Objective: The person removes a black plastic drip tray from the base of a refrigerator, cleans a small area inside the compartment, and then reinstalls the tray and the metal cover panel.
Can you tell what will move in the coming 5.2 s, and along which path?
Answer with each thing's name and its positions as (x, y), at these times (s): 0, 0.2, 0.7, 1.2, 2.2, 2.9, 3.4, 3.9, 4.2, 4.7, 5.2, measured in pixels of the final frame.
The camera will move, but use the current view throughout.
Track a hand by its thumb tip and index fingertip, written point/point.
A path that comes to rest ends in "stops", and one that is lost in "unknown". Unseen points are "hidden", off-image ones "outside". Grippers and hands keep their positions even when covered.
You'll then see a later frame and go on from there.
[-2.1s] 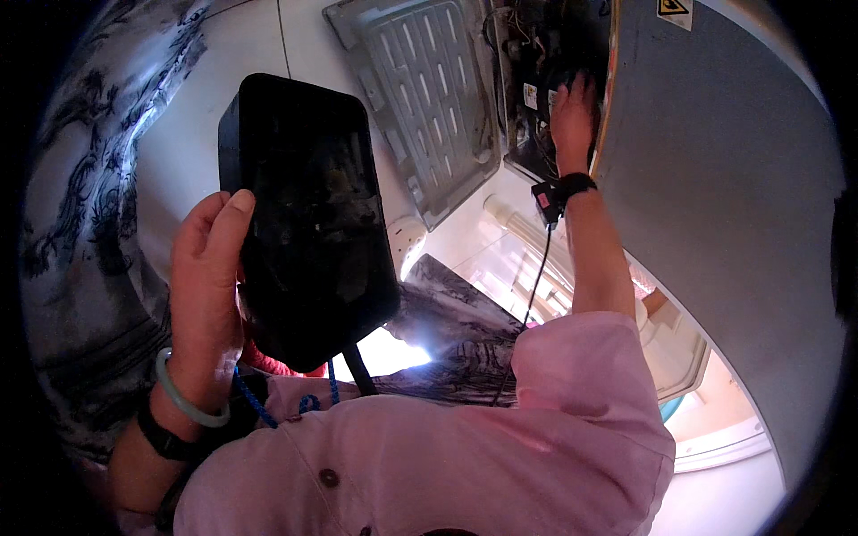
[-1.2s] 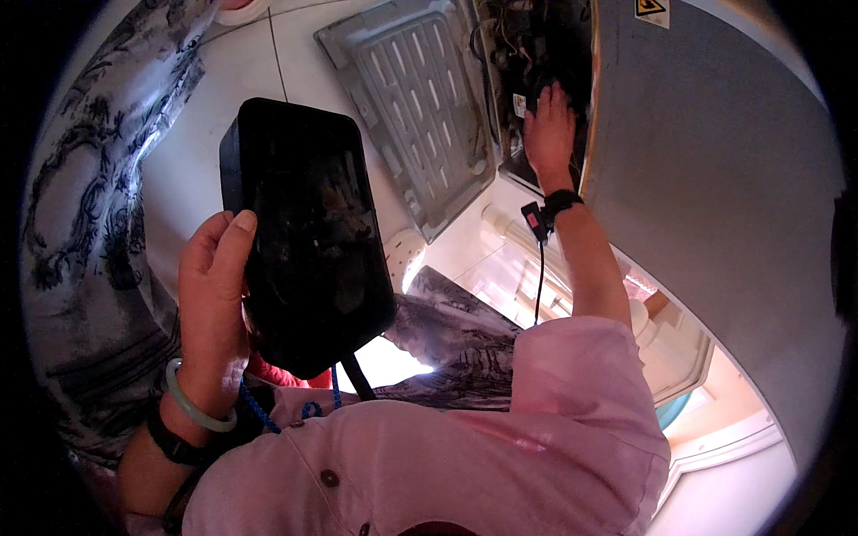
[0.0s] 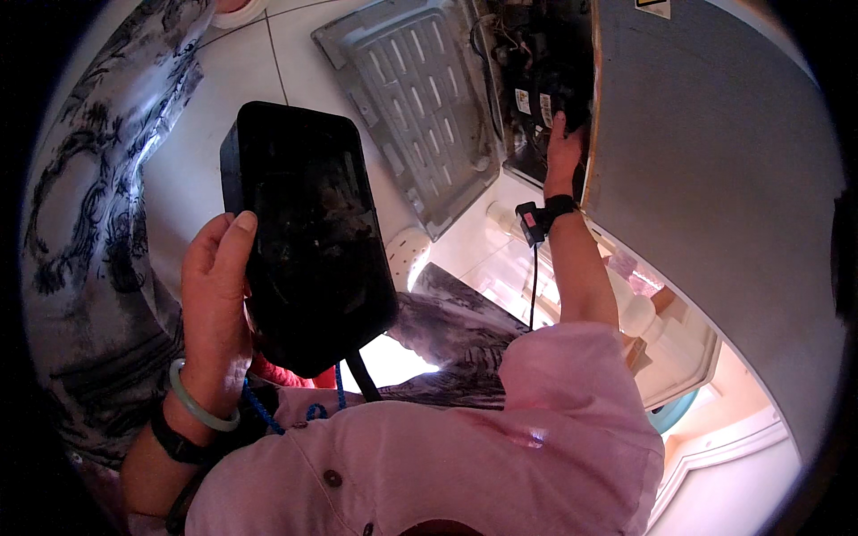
black plastic drip tray: (310, 237) (309, 235) (309, 234) (320, 249) (321, 243) (398, 263) (422, 328) (405, 286) (400, 285) (400, 281) (401, 278)
left hand: (244, 218)/(258, 218) (244, 217)/(256, 216) (242, 215)/(254, 215) (253, 223)/(268, 225) (260, 212)/(276, 219) (296, 223)/(298, 239) (335, 260)/(348, 249) (322, 239)/(326, 250) (317, 231)/(321, 243) stops
right hand: (557, 113)/(576, 122) (559, 112)/(587, 117) (558, 111)/(583, 120) (484, 178)/(489, 174) (397, 274)/(366, 260) (467, 303)/(450, 279) (503, 349)/(485, 322) (495, 306)/(479, 288) (482, 317)/(461, 303) (480, 314)/(460, 300) (479, 310)/(461, 292)

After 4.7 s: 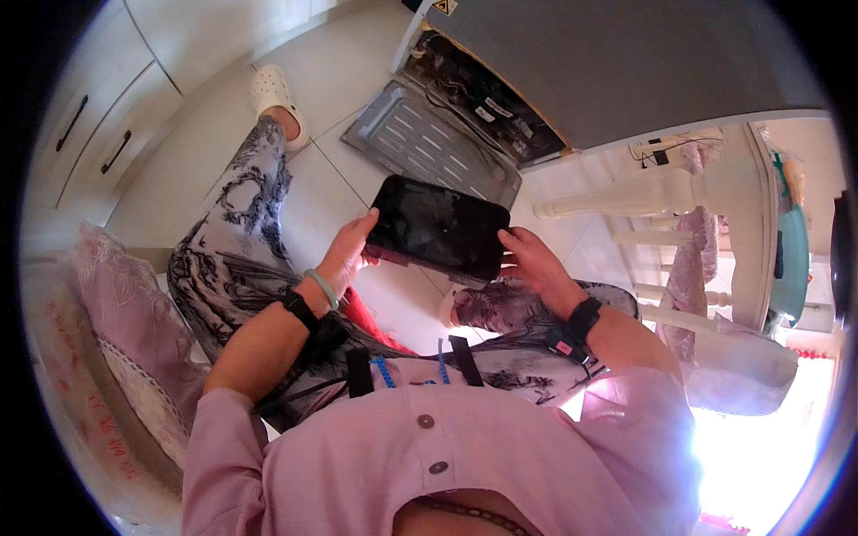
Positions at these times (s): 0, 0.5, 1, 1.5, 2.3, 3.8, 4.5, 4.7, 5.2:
black plastic drip tray: (437, 230) (437, 228) (437, 230) (451, 231) (511, 213) (515, 195) (514, 225) stops
left hand: (375, 210)/(386, 224) (375, 210)/(387, 225) (374, 210)/(386, 225) (378, 210)/(395, 226) (435, 67)/(429, 50) (404, 143)/(401, 151) (368, 178)/(365, 186) (379, 181)/(376, 187) (389, 169)/(386, 178)
right hand: (502, 231)/(494, 238) (500, 229)/(494, 234) (500, 231)/(493, 237) (514, 234)/(511, 228) (578, 216)/(575, 200) (581, 202)/(581, 191) (570, 218)/(572, 197) stops

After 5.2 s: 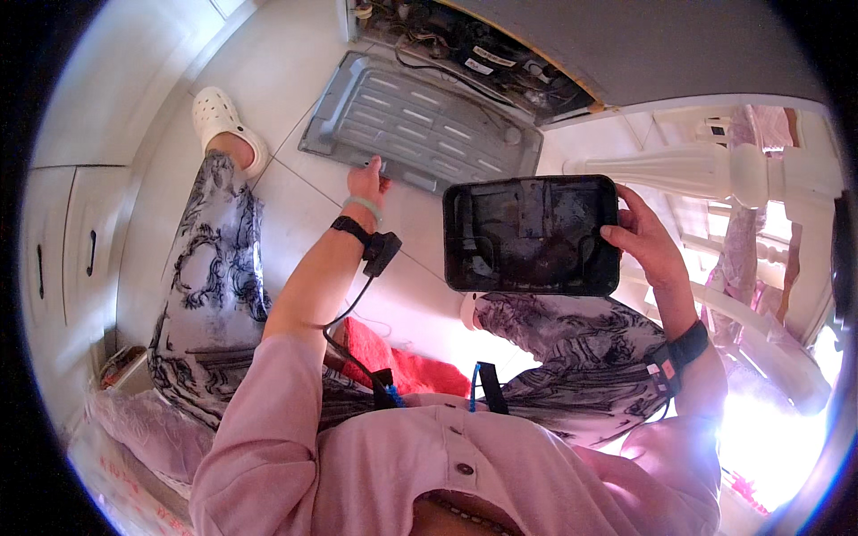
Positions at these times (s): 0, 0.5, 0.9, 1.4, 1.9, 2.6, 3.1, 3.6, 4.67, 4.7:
black plastic drip tray: (531, 234) (533, 229) (539, 223) (538, 210) (538, 215) (535, 212) (534, 212) (532, 212) (558, 178) (560, 175)
gray slotted metal cover panel: (418, 127) (374, 145) (368, 153) (364, 159) (365, 161) (370, 157) (368, 157) (367, 156) (398, 126) (396, 128)
left hand: (377, 155)/(376, 165) (320, 171)/(321, 181) (325, 186)/(326, 192) (336, 200)/(339, 204) (346, 208)/(349, 205) (366, 214)/(370, 213) (372, 215)/(375, 213) (372, 215)/(377, 213) (410, 173)/(416, 184) (412, 176)/(417, 186)
right hand: (606, 230)/(607, 188) (611, 226)/(611, 184) (614, 220)/(618, 177) (616, 211)/(617, 173) (611, 212)/(614, 169) (608, 210)/(608, 171) (607, 211)/(607, 173) (604, 210)/(605, 173) (625, 200)/(618, 165) (625, 203)/(619, 167)

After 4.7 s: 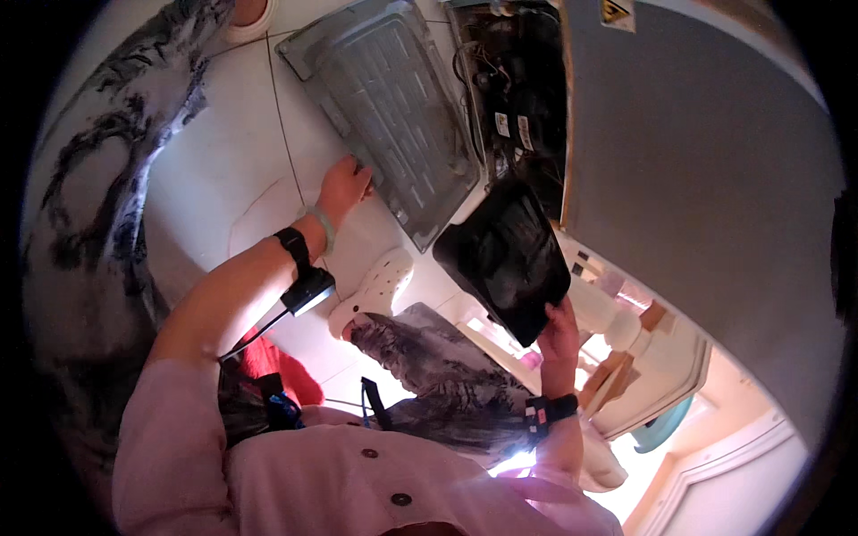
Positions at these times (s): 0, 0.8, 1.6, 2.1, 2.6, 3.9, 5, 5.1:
black plastic drip tray: (504, 257) (510, 294) (489, 310) (485, 310) (495, 260) (484, 238) (585, 294) (592, 302)
gray slotted metal cover panel: (389, 114) (391, 125) (391, 133) (391, 132) (408, 131) stops
left hand: (369, 168)/(364, 179) (364, 178)/(360, 184) (361, 175)/(359, 181) (360, 177)/(359, 180) (358, 173)/(354, 177) (418, 161)/(459, 178) (566, 318)/(568, 270) (578, 334)/(582, 283)
right hand: (548, 308)/(550, 279) (530, 305)/(533, 279) (514, 303)/(516, 279) (513, 304)/(517, 273) (515, 297)/(519, 270) (543, 275)/(533, 248) (604, 315)/(611, 281) (607, 322)/(612, 287)

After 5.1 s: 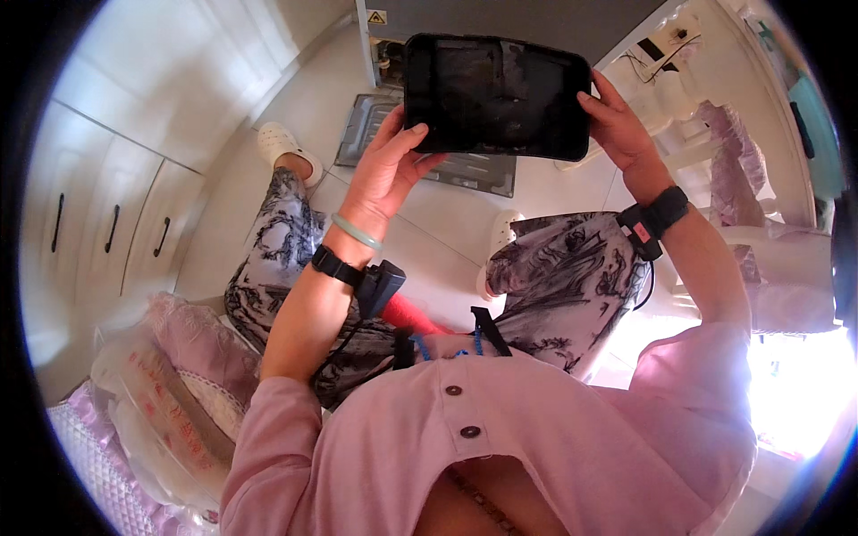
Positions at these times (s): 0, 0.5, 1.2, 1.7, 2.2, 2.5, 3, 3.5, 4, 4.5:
black plastic drip tray: (497, 96) (624, 60) hidden hidden hidden hidden (489, 131) (478, 93) (476, 85) (473, 81)
left hand: (421, 124)/(425, 105) (453, 74)/(487, 75) (380, 201)/(393, 202) (375, 204)/(388, 204) (385, 202)/(396, 201) (393, 192)/(405, 190) (423, 130)/(418, 132) (435, 79)/(425, 75) (435, 59)/(424, 60) (432, 66)/(422, 60)
right hand: (584, 91)/(579, 70) (706, 100)/(673, 86) unknown

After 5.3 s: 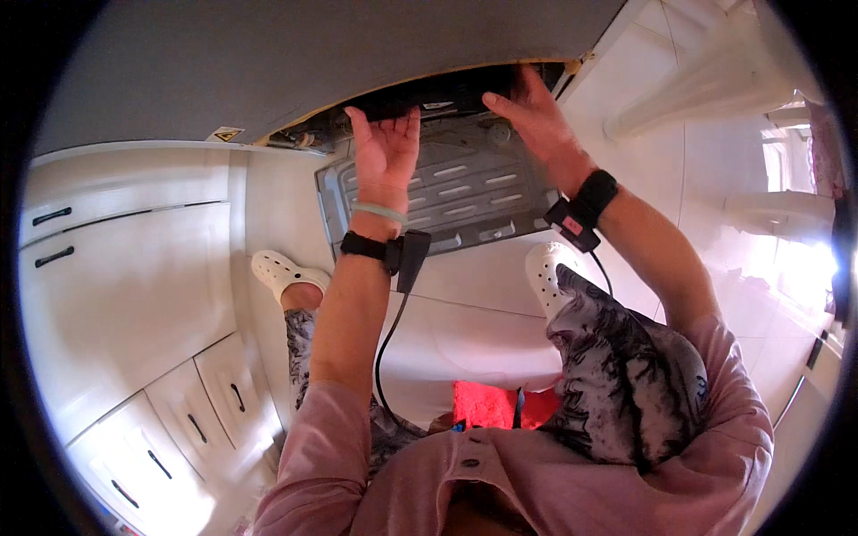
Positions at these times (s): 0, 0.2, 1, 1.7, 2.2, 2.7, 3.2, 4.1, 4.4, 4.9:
black plastic drip tray: (436, 91) (444, 80) (430, 85) (435, 86) (439, 83) (455, 72) (451, 75) (437, 83) stops
left hand: (350, 111)/(379, 98) (367, 102)/(395, 95) (349, 89)/(348, 83) (364, 99)/(355, 90) (367, 105)/(369, 98) (444, 99)/(440, 75) (447, 102)/(438, 85) (371, 92)/(353, 82) (358, 96)/(346, 87) (365, 110)/(349, 101)
right hand: (488, 96)/(499, 58) (492, 72)/(496, 46) (496, 70)/(496, 54) (508, 68)/(497, 61) (500, 57)/(499, 48) (497, 55)/(501, 43) (491, 60)/(496, 45) (490, 58)/(491, 46) (482, 65)/(490, 51) (481, 83)/(498, 61)

